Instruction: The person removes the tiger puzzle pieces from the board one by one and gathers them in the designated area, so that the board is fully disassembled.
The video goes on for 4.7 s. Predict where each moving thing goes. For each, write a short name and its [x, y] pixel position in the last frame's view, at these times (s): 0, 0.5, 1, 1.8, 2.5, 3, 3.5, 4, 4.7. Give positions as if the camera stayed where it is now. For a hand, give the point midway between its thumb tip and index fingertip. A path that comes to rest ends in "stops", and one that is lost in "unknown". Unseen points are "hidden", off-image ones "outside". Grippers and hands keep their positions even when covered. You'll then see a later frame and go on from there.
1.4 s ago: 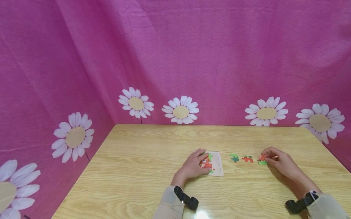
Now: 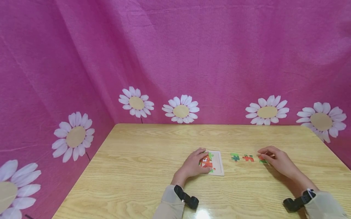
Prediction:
right hand: [258, 152] [254, 151] [246, 151] [228, 152] [214, 153] [211, 153] stops

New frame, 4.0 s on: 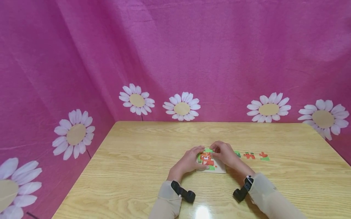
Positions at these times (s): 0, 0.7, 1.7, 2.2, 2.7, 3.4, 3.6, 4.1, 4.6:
green puzzle piece with tiger ear: [208, 151] [208, 152] [209, 152] [213, 154] [218, 156] [225, 158] [228, 158] [233, 160] [237, 162]
right hand: [211, 149] [212, 148] [214, 148] [217, 149] [221, 151] [229, 152] [231, 153] [236, 156] [240, 157]

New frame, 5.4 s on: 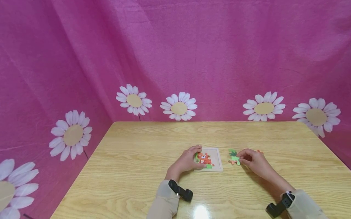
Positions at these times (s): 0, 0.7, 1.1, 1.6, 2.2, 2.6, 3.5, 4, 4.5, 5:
right hand: [238, 156] [237, 157] [236, 158] [237, 158] [236, 158] [230, 157] [213, 155] [208, 154] stops

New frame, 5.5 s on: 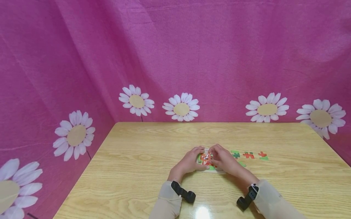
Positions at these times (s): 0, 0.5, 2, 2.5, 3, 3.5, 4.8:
orange tiger face puzzle piece: [208, 158] [209, 158] [217, 158] [223, 159] [229, 160] [236, 161] [251, 164]
right hand: [210, 155] [211, 155] [219, 154] [224, 155] [231, 155] [237, 156] [251, 159]

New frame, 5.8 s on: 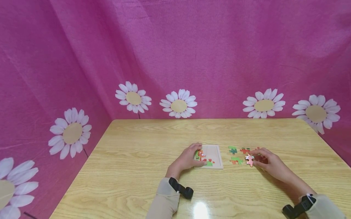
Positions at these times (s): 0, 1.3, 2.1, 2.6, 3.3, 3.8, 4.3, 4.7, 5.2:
right hand: [250, 155] [248, 156] [232, 155] [222, 155] [211, 158] stops

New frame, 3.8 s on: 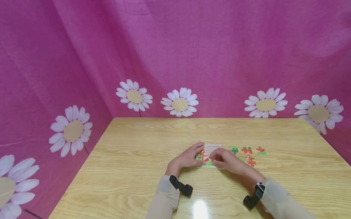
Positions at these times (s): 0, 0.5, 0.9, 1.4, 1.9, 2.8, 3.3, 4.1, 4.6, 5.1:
green puzzle piece with tiger paws: [209, 162] [209, 162] [209, 162] [209, 162] [210, 162] [212, 161] [216, 161] [225, 160] [232, 159] [238, 160]
right hand: [212, 158] [212, 158] [211, 158] [211, 159] [211, 158] [214, 156] [217, 156] [227, 155] [232, 154] [238, 155]

